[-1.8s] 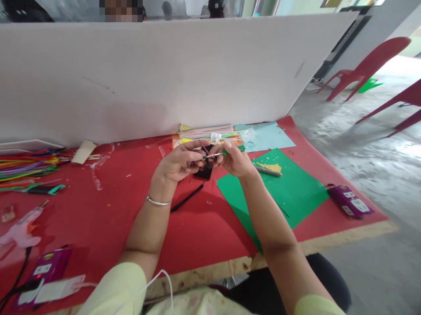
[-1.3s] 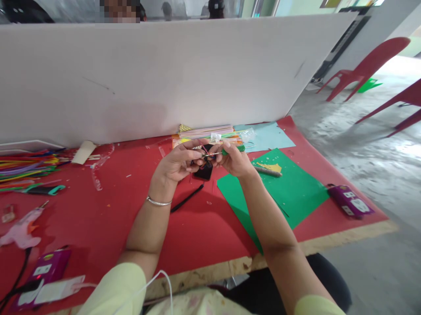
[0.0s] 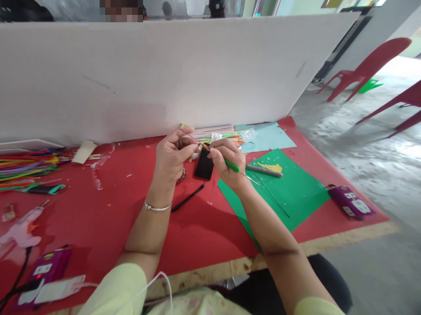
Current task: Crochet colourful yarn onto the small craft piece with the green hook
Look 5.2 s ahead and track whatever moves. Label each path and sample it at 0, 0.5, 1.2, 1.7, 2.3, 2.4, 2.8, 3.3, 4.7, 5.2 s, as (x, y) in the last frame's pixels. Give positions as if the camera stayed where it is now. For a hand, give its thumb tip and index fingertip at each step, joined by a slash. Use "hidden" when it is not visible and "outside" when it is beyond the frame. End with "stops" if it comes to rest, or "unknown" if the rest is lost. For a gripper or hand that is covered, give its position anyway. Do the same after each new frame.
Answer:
green crochet hook: (228, 163) (232, 159) (233, 156) (235, 154) (235, 154) (235, 154) (235, 156) (232, 162) (228, 163) (226, 166)
left hand: (200, 146)/(193, 130) (200, 148)/(197, 132) (204, 150)/(199, 134) (203, 151)/(201, 136) (202, 151)/(199, 136) (201, 150)/(197, 134) (200, 147)/(195, 132) (201, 146)/(193, 130) (206, 144)/(195, 128) (206, 145)/(200, 128)
right hand: (213, 151)/(206, 159) (219, 144)/(212, 159) (223, 141)/(214, 158) (225, 140)/(214, 157) (223, 143)/(214, 158) (222, 143)/(214, 159) (220, 145)/(213, 160) (216, 150)/(210, 159) (214, 150)/(207, 156) (217, 161)/(207, 159)

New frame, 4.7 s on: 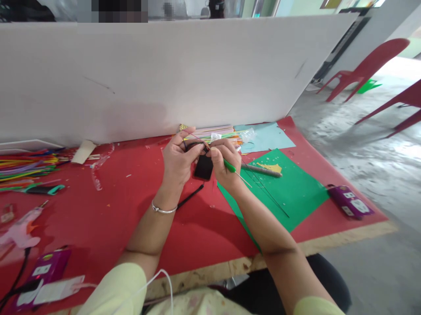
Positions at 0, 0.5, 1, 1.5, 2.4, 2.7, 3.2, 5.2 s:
green crochet hook: (227, 164) (225, 166) (225, 166) (224, 164) (226, 165) (229, 164) (230, 165) (227, 152)
small craft piece with colourful yarn: (207, 150) (207, 151) (207, 152) (205, 154) (204, 160) (204, 159) (203, 158) (206, 151)
left hand: (206, 145)/(195, 128) (205, 146)/(199, 129) (205, 145)/(198, 128) (201, 150)/(201, 136) (196, 151)/(201, 139) (198, 152)/(201, 139) (197, 151)/(198, 136) (205, 143)/(195, 128)
right hand: (213, 151)/(206, 157) (216, 161)/(206, 160) (216, 159)/(207, 160) (213, 173)/(204, 157) (204, 168)/(201, 155) (209, 165)/(203, 159) (209, 165)/(203, 160) (217, 143)/(204, 147)

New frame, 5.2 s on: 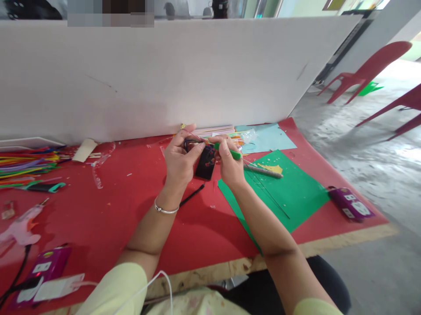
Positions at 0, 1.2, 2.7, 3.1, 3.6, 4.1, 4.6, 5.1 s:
left hand: (207, 143)/(197, 128) (208, 144)/(198, 129) (205, 141)/(195, 129) (202, 141)/(195, 129) (201, 139)/(194, 130) (204, 141)/(197, 130) (204, 146)/(203, 135) (203, 149)/(204, 139)
right hand: (220, 143)/(206, 147) (224, 139)/(212, 151) (225, 140)/(213, 149) (223, 140)/(211, 149) (221, 142)/(208, 149) (223, 141)/(210, 146) (225, 136)/(214, 149) (225, 142)/(217, 154)

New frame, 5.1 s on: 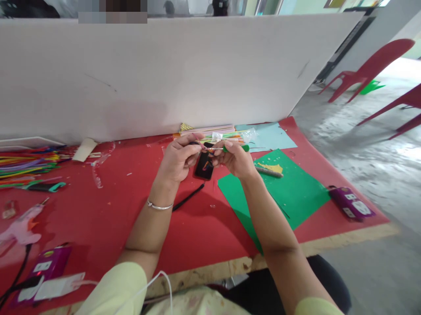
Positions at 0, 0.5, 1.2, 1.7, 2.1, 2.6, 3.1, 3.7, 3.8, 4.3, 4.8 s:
green crochet hook: (235, 149) (236, 151) (242, 179) (239, 195) (236, 200) (238, 192) (244, 185) (244, 184) (244, 184) (231, 205) (231, 203)
small craft piece with colourful yarn: (208, 156) (210, 156) (216, 182) (211, 188) (212, 189) (214, 191) (215, 191) (216, 186) (216, 186) (210, 179) (213, 180)
left hand: (203, 149)/(203, 138) (207, 149)/(206, 137) (212, 179)/(209, 165) (208, 185)/(199, 160) (207, 185)/(197, 163) (209, 192)/(214, 171) (212, 190)/(213, 165) (210, 182)/(209, 160) (210, 181)/(208, 159) (201, 174)/(201, 155) unknown
right hand: (224, 141)/(217, 153) (224, 143)/(215, 156) (234, 169)/(222, 179) (234, 177)/(218, 185) (228, 185)/(214, 190) (234, 181)/(220, 190) (232, 180)/(223, 189) (232, 177)/(223, 186) (231, 176)/(223, 185) (214, 191)/(209, 187) (218, 191)/(212, 183)

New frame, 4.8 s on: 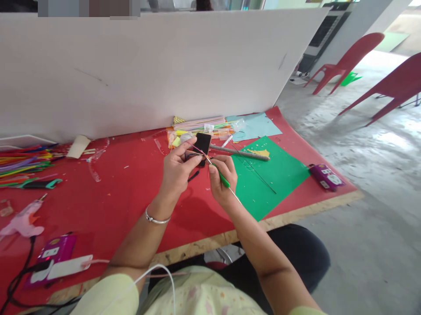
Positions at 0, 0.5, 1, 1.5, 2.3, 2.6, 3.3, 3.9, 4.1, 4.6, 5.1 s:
green crochet hook: (222, 178) (221, 179) (222, 179) (222, 171) (233, 167) stops
right hand: (210, 168)/(205, 163) (209, 181)/(203, 168) (211, 179)/(204, 167) (211, 168)/(204, 158) (219, 164)/(211, 161) (219, 164)/(211, 161) (218, 161)/(211, 159) (218, 166)/(209, 162) (218, 165)/(210, 162) (219, 163)/(211, 161) (219, 161)/(211, 160)

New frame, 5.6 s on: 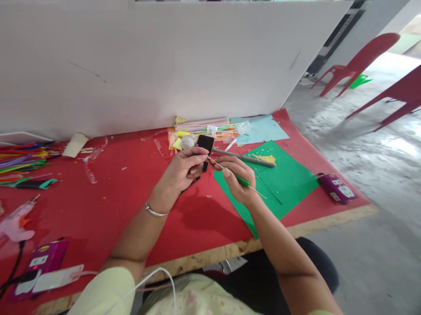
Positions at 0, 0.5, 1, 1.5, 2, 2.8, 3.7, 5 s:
green crochet hook: (237, 179) (238, 174) (230, 165) (217, 151) (219, 147) (218, 149) (225, 149) (227, 146)
small craft piece with colourful yarn: (210, 162) (211, 162) (206, 156) (200, 143) (200, 141) (199, 142) (197, 145) (198, 146)
left hand: (208, 158)/(205, 154) (210, 159)/(205, 155) (204, 151)/(201, 146) (200, 135)/(193, 125) (200, 136)/(189, 118) (198, 139)/(195, 122) (195, 139)/(193, 125) (195, 141)/(194, 127)
right hand: (223, 171)/(213, 169) (223, 168)/(214, 169) (216, 160)/(206, 160) (205, 147)/(200, 145) (207, 143)/(201, 143) (207, 149)/(199, 145) (210, 152)/(201, 141) (213, 148)/(202, 143)

